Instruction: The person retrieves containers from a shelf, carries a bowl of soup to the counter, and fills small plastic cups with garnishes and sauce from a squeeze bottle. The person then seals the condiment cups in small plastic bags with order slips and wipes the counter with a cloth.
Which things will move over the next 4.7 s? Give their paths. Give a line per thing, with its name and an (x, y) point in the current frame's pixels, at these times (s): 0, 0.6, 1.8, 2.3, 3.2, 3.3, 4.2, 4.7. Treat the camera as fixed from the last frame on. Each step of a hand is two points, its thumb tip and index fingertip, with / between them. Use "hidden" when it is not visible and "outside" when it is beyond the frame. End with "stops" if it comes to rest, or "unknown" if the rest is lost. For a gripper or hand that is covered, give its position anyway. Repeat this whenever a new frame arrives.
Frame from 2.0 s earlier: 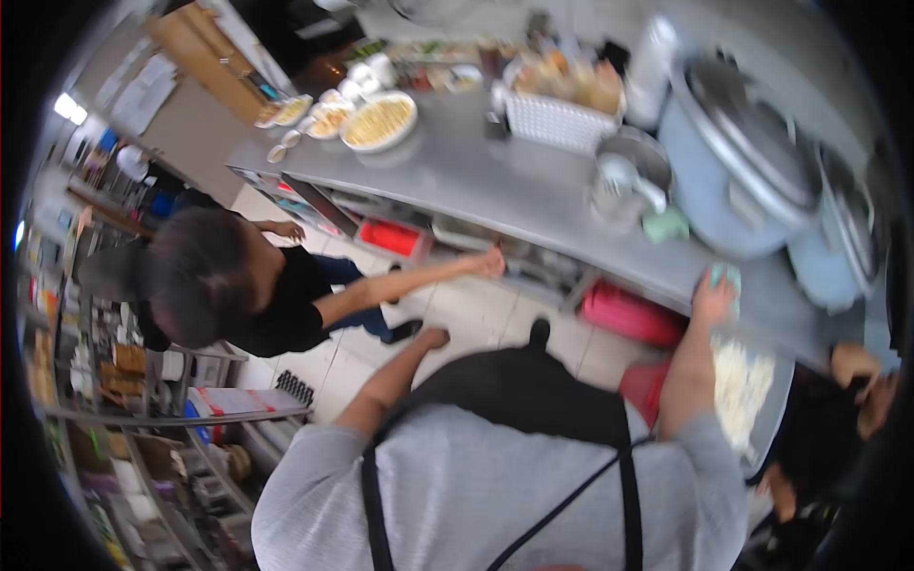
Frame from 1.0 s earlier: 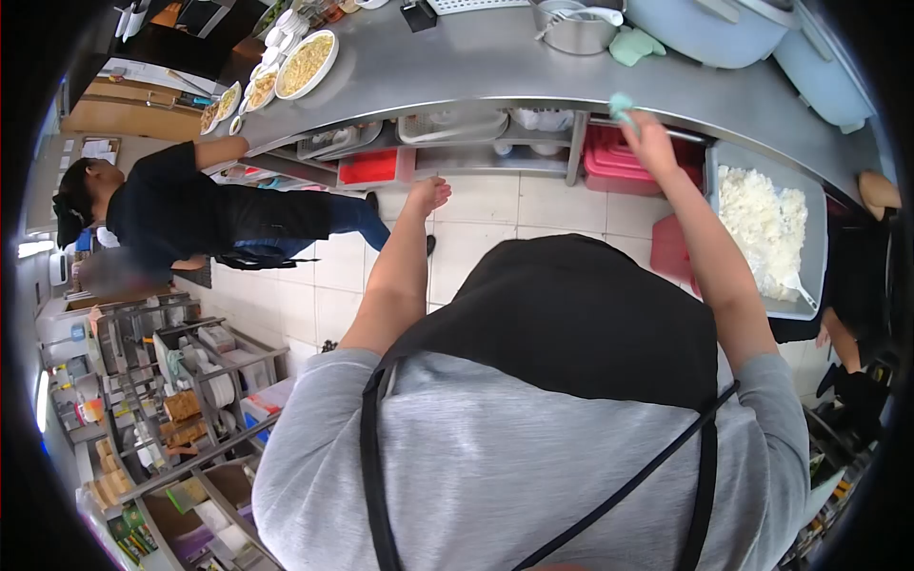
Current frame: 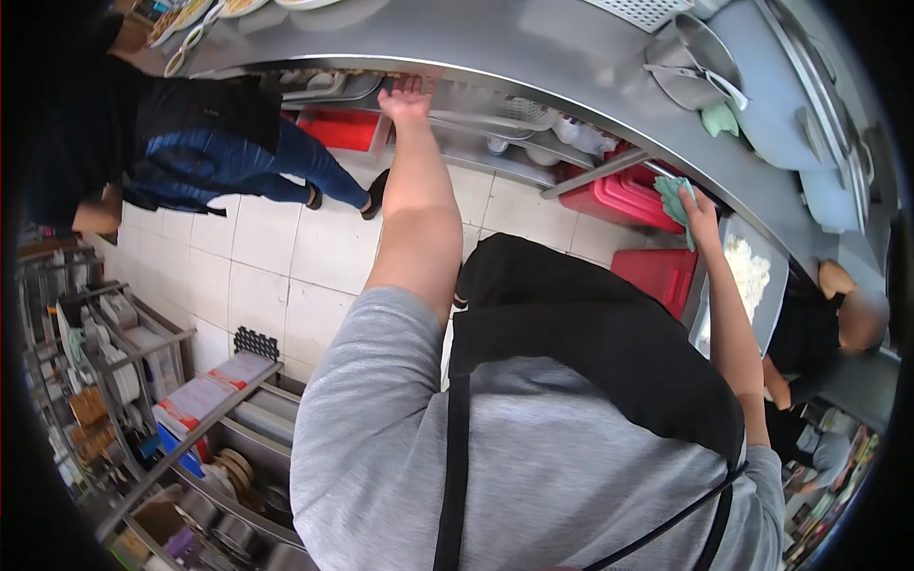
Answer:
mint green wiping cloth: (674, 200) (622, 154) (576, 18) (553, 15) outside outside outside outside
serving spoon: hidden hidden (296, 39) (304, 18) outside stops
left hand: (380, 88)/(399, 73) (365, 82)/(384, 68) (279, 49)/(278, 47) outside outside outside outside outside
right hand: (681, 188)/(673, 187) (626, 142)/(622, 141) (586, 29)/(579, 18) (554, 41)/(546, 20) (524, 24)/outside stops

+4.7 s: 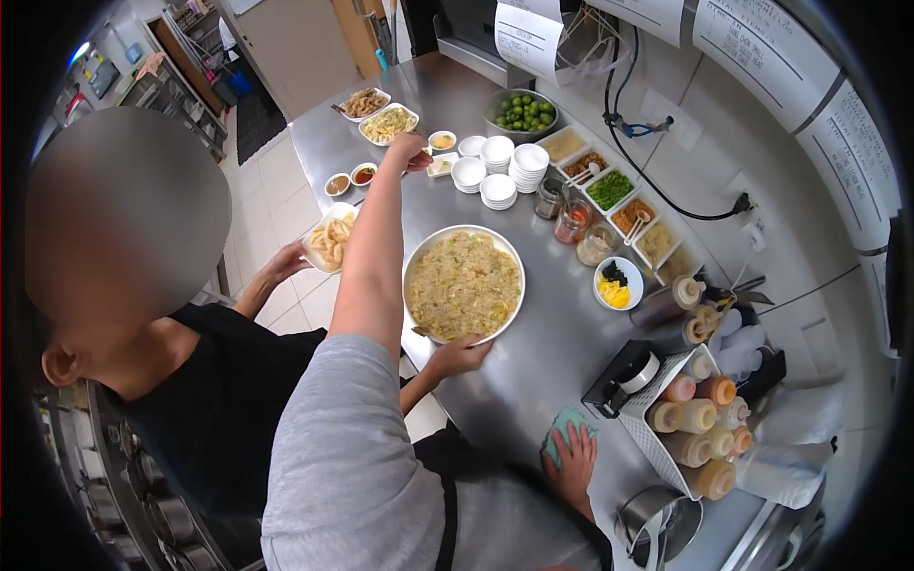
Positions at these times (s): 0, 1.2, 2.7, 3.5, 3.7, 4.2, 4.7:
mint green wiping cloth: (570, 434) (523, 382) (526, 351) (524, 357) (526, 366) stops
small white dish of fried rice: (388, 124) (383, 125) (439, 70) (389, 66) stops
left hand: (426, 144)/(426, 148) (408, 137)/(406, 136) (423, 85)/(415, 86) (369, 82)/(366, 83) (355, 130)/(355, 121) (309, 187)/(313, 180) (331, 182)/(339, 174)
right hand: (547, 456)/(556, 435) (501, 407)/(509, 381) (502, 374)/(515, 351) (503, 380)/(514, 356) (508, 385)/(516, 361) (505, 392)/(513, 370) (501, 390)/(511, 366)

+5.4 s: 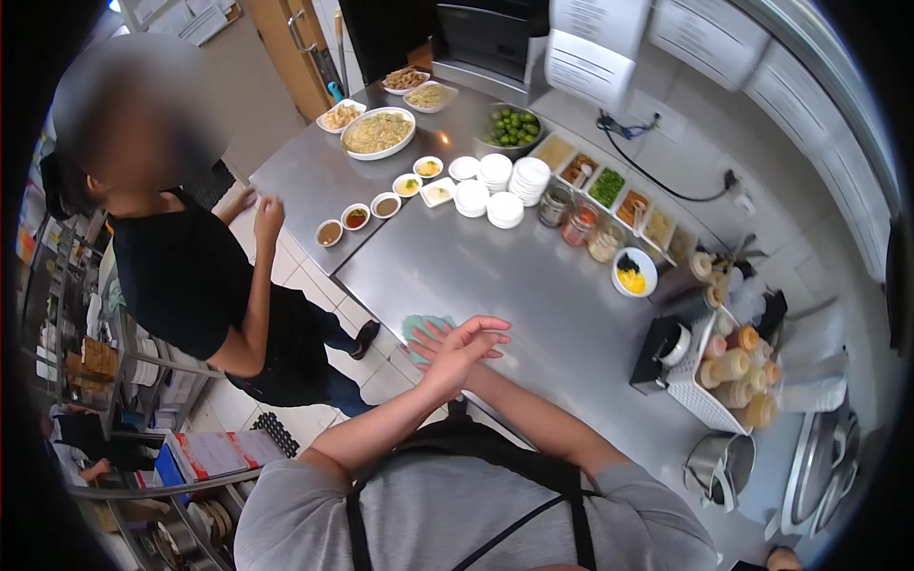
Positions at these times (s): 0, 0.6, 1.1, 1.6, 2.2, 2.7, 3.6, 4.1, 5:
mint green wiping cloth: (426, 335) (654, 477) (649, 515) (666, 447) (628, 436) (642, 434) (643, 436) (660, 445) (678, 437)
paper order slip: (797, 107) (797, 107) (797, 107) (797, 107) (797, 107) (755, 80) (773, 89) (794, 99) (794, 99)
left hand: (494, 335)/(504, 325) (665, 505)/(669, 501) (646, 538)/(688, 497) (621, 489)/(630, 461) (740, 238)/(739, 222) (777, 89)/(770, 83) (752, 75)/(747, 66) (684, 383)/(686, 370) (680, 491)/(684, 489)
right hand: (415, 362)/(407, 336) (637, 506)/(652, 490) (671, 530)/(660, 524) (648, 467)/(667, 447) (611, 474)/(617, 453) (627, 467)/(636, 447) (629, 467)/(637, 448) (646, 475)/(655, 456) (665, 458)/(682, 441)

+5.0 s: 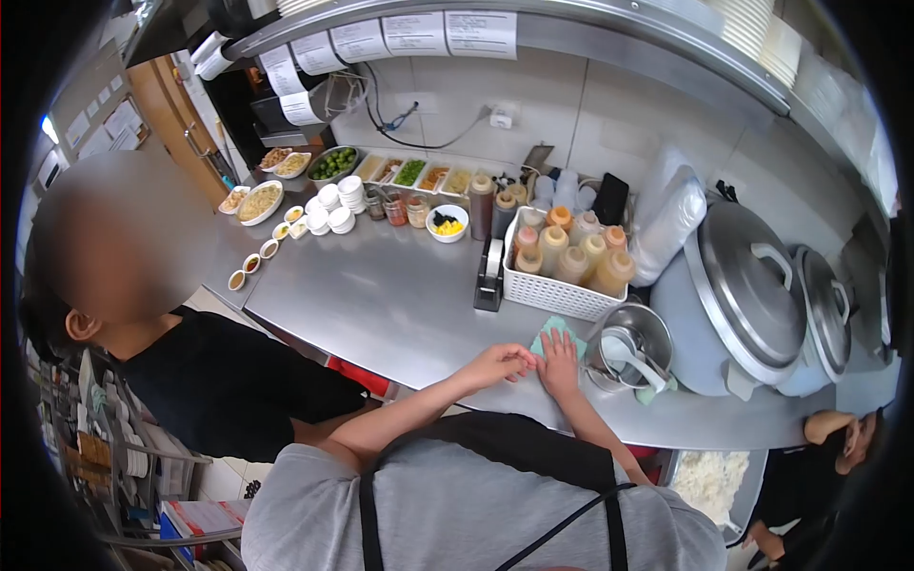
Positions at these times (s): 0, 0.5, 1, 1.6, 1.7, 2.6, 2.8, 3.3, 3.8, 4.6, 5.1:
mint green wiping cloth: (557, 341) (599, 420) (519, 324) (521, 335) stops
left hand: (524, 363)/(534, 363) (486, 364)/(494, 365) (445, 73)/(458, 65) (441, 284)/(453, 281) (439, 298)/(445, 285) (427, 224)/(437, 204) (438, 174)/(451, 153) (454, 48)/(474, 47) (510, 14)/(526, 19) outside outside
right hand: (536, 358)/(545, 335) (583, 439)/(585, 418) (505, 343)/(503, 318) (568, 168)/(573, 151) (558, 170)/(567, 148) (630, 33)/outside unknown

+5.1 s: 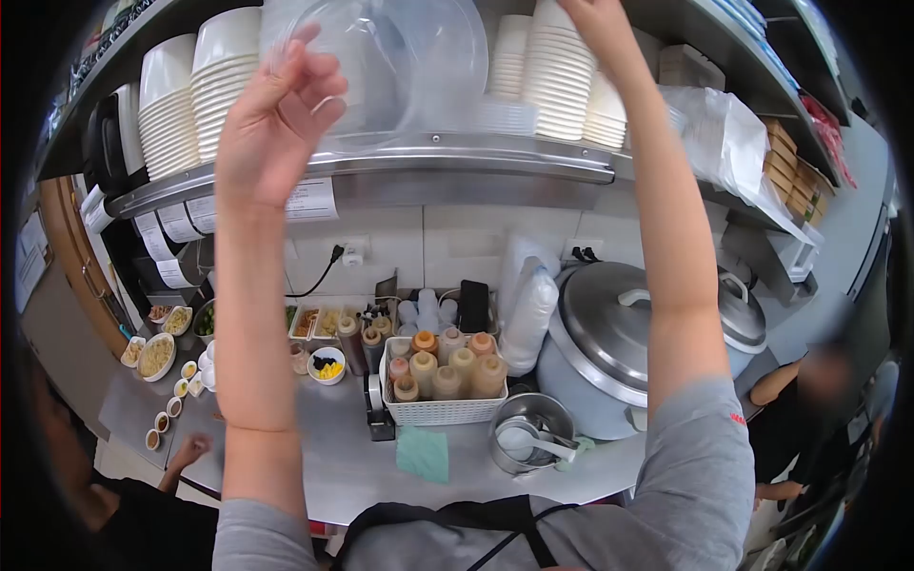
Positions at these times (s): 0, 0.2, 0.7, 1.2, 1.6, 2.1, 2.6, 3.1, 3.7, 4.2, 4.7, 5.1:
clear plastic container: (350, 69) (440, 31) (519, 10) (515, 18) (480, 30) hidden hidden hidden hidden hidden hidden hidden
white paper cup: (561, 11) (566, 13) (628, 40) (640, 36) (647, 64) hidden hidden hidden hidden hidden hidden hidden
tall stack of white paper cups: (558, 80) (559, 82) (599, 97) (599, 93) (568, 88) (559, 108) hidden hidden hidden hidden hidden hidden
left hand: (244, 55)/(309, 29) outside (642, 75)/(589, 9) (639, 62)/(575, 13) (592, 17)/(534, 20) (579, 52)/(533, 36) unknown
right hand: outside outside (641, 11)/(676, 23) outside/(670, 7) (667, 53)/(670, 73) (630, 47)/(644, 62) unknown

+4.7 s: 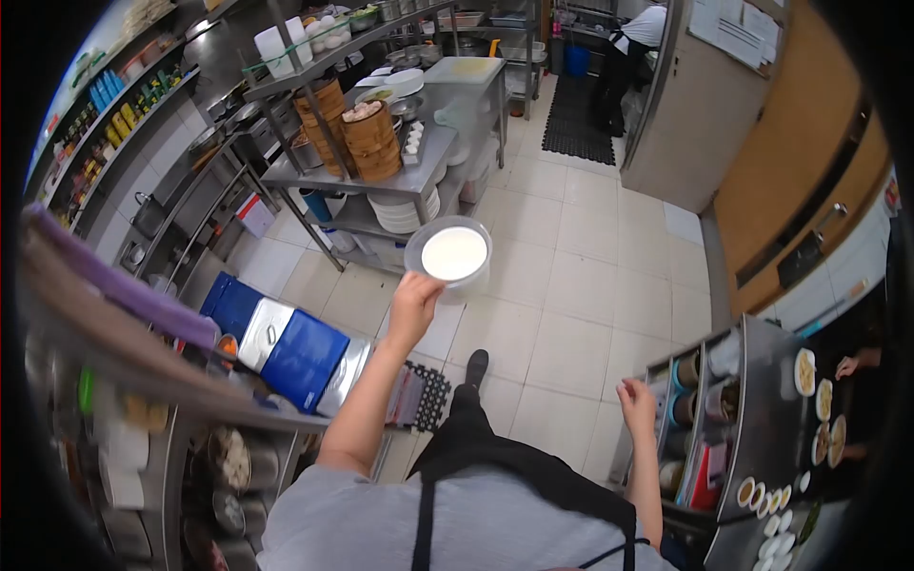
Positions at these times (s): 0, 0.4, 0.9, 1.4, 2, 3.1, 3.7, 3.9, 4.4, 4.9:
clear plastic container: (448, 254) (459, 120) (441, 104) (435, 95) (435, 95) (435, 95) (435, 95) (435, 95) hidden hidden
white paper cup: (454, 253) (463, 113) (440, 99) (432, 89) (432, 89) (432, 89) (432, 89) (432, 89) hidden hidden
white bowl of soup on a plate: hidden (378, 97) (378, 97) (378, 97) (378, 97) (377, 99) (395, 79) (412, 81) (456, 111) (555, 228)
left hand: (440, 287)/(443, 283) (454, 99)/(456, 97) (442, 83)/(444, 80) (475, 78)/(474, 78) (350, 85)/(351, 93) (346, 101)/(350, 109) (374, 80)/(376, 84) (396, 82)/(396, 89) (463, 114)/(456, 120) (613, 232)/(610, 270)
right hand: (622, 391)/(628, 384) (613, 413)/(617, 420) (614, 360)/(620, 368) (602, 271)/(606, 276) (431, 80)/(429, 84) (385, 74)/(381, 81) (401, 60)/(399, 73) (412, 63)/(410, 76) (432, 90)/(435, 105) (503, 207)/(513, 228)

